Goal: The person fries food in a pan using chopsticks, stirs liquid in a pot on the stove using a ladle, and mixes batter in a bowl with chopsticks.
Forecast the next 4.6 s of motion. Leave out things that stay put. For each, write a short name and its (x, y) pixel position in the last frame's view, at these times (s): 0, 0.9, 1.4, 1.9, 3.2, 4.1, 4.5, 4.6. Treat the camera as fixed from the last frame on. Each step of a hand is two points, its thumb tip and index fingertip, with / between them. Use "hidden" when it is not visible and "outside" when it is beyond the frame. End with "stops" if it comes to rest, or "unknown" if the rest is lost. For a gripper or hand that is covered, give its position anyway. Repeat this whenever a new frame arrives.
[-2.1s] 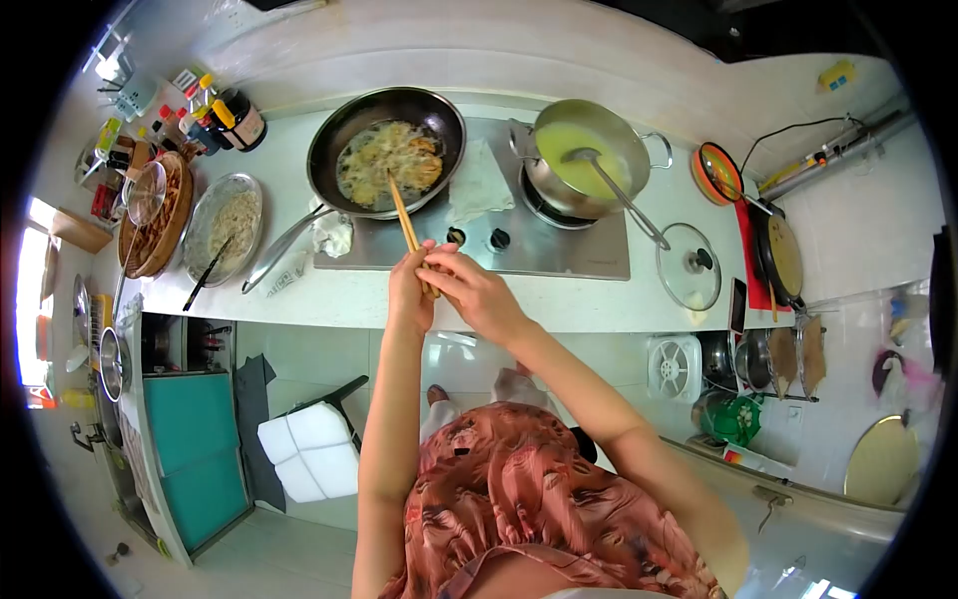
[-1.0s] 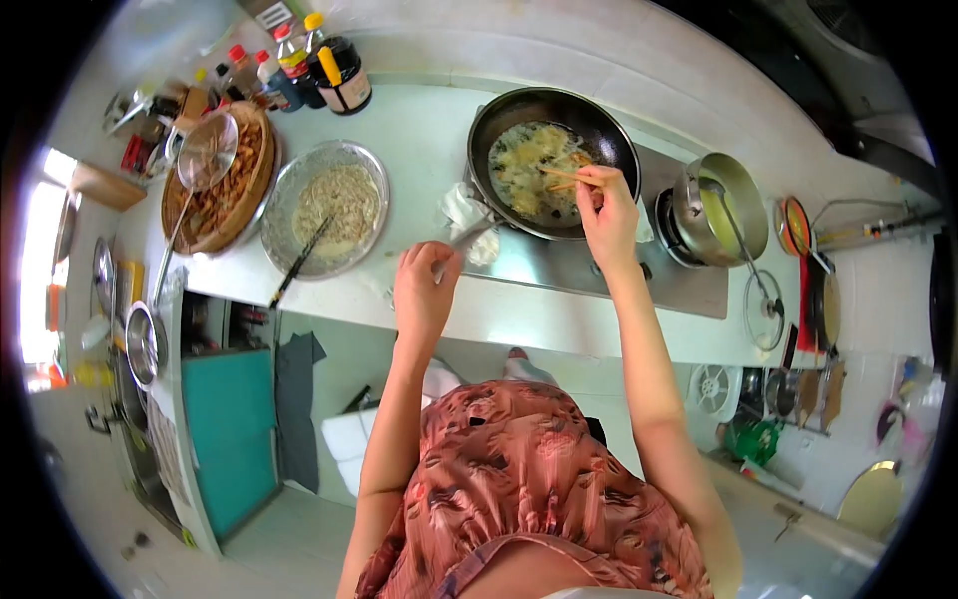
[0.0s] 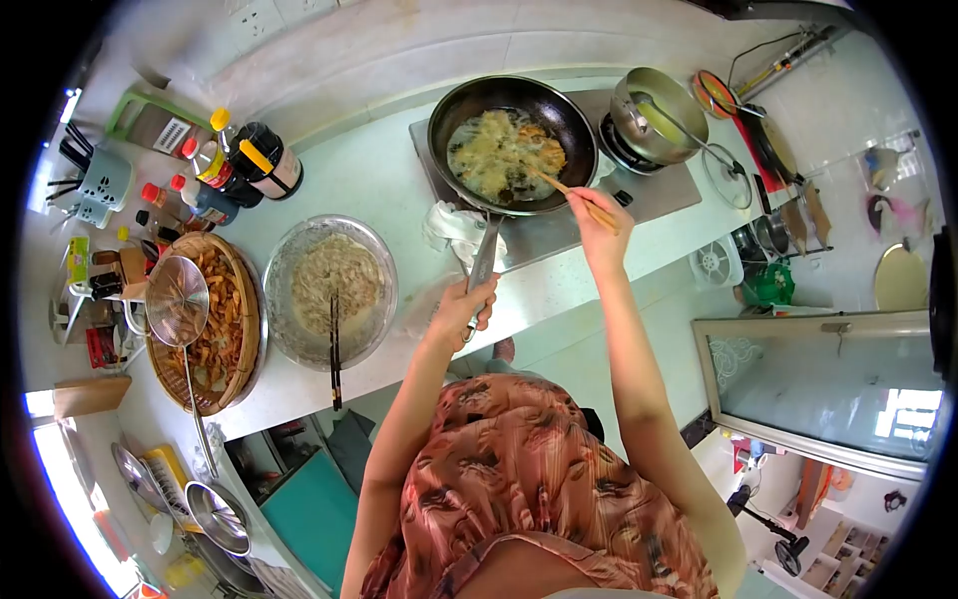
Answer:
long wooden chopsticks: (578, 202) (580, 201) (539, 190) (570, 209) (527, 171) (603, 195) (568, 175) (552, 154)
right hand: (572, 195)/(577, 192) (611, 197)/(603, 197) (561, 177)/(552, 178) (583, 194)/(573, 193) (535, 164)/(530, 159) (609, 183)/(607, 178) (564, 175)/(561, 172) (550, 154)/(547, 152)

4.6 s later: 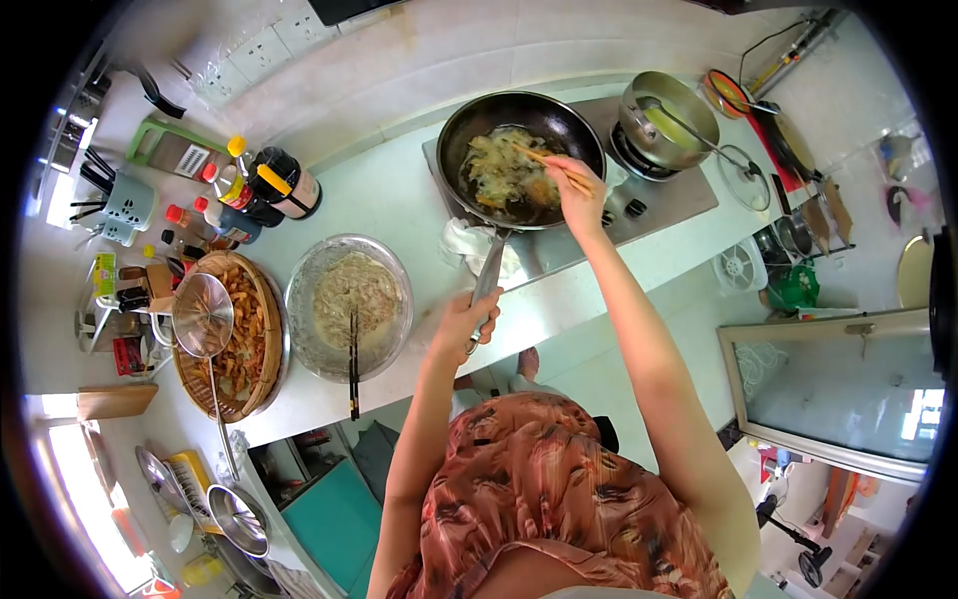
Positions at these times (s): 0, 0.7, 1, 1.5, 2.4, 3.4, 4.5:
long wooden chopsticks: (555, 168) (571, 191) (573, 197) (579, 204) (618, 204) (620, 228) (601, 238)
right hand: (553, 168)/(550, 165) (581, 176)/(572, 174) (581, 183)/(572, 182) (613, 199)/(603, 196) (642, 197)/(634, 191) (643, 215)/(635, 210) (612, 233)/(604, 224)

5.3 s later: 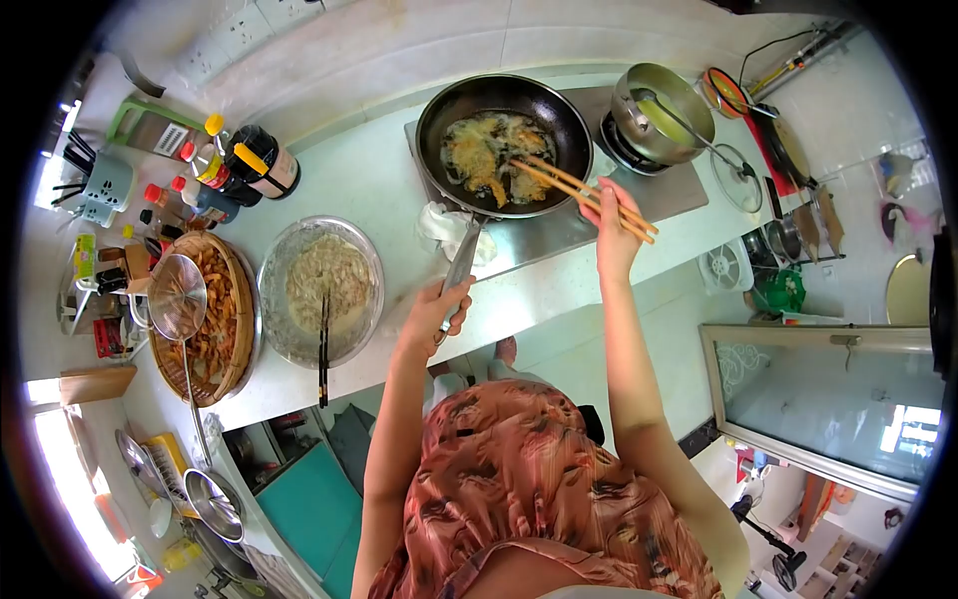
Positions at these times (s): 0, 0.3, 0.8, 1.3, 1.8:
long wooden chopsticks: (584, 195) (587, 168) (609, 191) (555, 234) (498, 247)
golden battered fritter: hidden (519, 119) (515, 151) (474, 186) (433, 190)
left hand: (467, 285)/(472, 281) (466, 285)/(471, 282) (463, 284)/(469, 282) (446, 297)/(437, 283) (225, 381)/(209, 377)
right hand: (611, 189)/(600, 180) (606, 160)/(599, 155) (647, 192)/(639, 187) (579, 233)/(572, 222) (508, 260)/(508, 243)

